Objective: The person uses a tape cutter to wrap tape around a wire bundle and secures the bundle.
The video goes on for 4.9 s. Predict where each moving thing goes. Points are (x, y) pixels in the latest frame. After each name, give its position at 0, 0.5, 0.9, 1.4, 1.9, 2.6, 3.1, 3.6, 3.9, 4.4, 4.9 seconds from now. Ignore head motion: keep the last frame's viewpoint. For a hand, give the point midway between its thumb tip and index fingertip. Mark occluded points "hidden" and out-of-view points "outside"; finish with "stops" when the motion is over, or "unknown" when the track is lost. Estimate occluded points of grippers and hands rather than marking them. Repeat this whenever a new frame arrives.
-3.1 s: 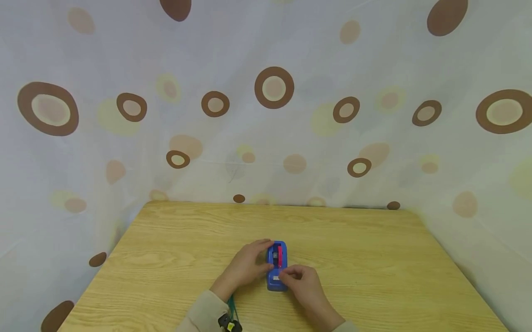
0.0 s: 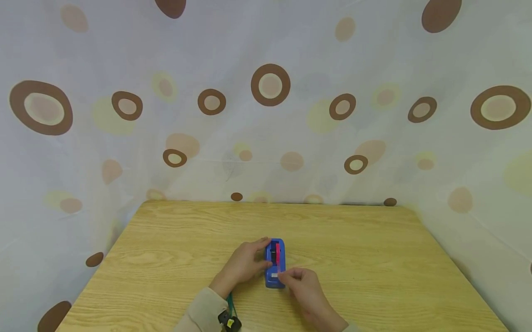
pink translucent tape strip: (278, 267) (279, 269) (279, 271) (278, 273) (279, 275) stops
right hand: (283, 271) (284, 273) (284, 276) (284, 279) (283, 282) (283, 284) stops

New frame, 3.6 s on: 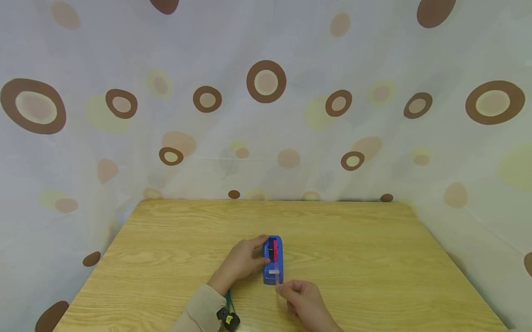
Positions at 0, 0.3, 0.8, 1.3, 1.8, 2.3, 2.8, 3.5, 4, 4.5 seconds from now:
left hand: (275, 244) (275, 244) (275, 244) (275, 243) (273, 243) (269, 242) (265, 242) (255, 245) (248, 249) (245, 251)

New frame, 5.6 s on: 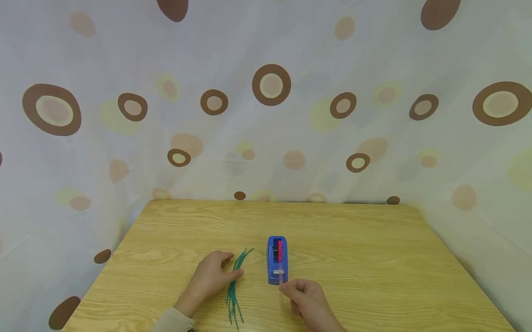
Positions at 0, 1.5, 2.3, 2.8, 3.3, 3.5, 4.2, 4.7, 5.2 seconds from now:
green wire bundle: (232, 286) (231, 284) (223, 284) (220, 283) (220, 283) (220, 282) (217, 281) (217, 279) (218, 267)

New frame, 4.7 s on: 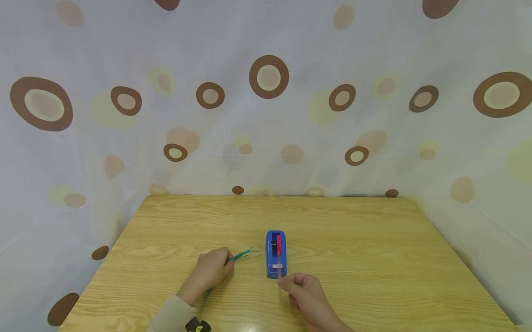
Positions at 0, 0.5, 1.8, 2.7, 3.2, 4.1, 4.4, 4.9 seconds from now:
green wire bundle: (215, 275) (216, 264) (223, 263) (233, 268) (239, 270) (247, 272) stops
left hand: (241, 258) (240, 257) (249, 260) (257, 266) (264, 268) (272, 270) (274, 270) (277, 270)

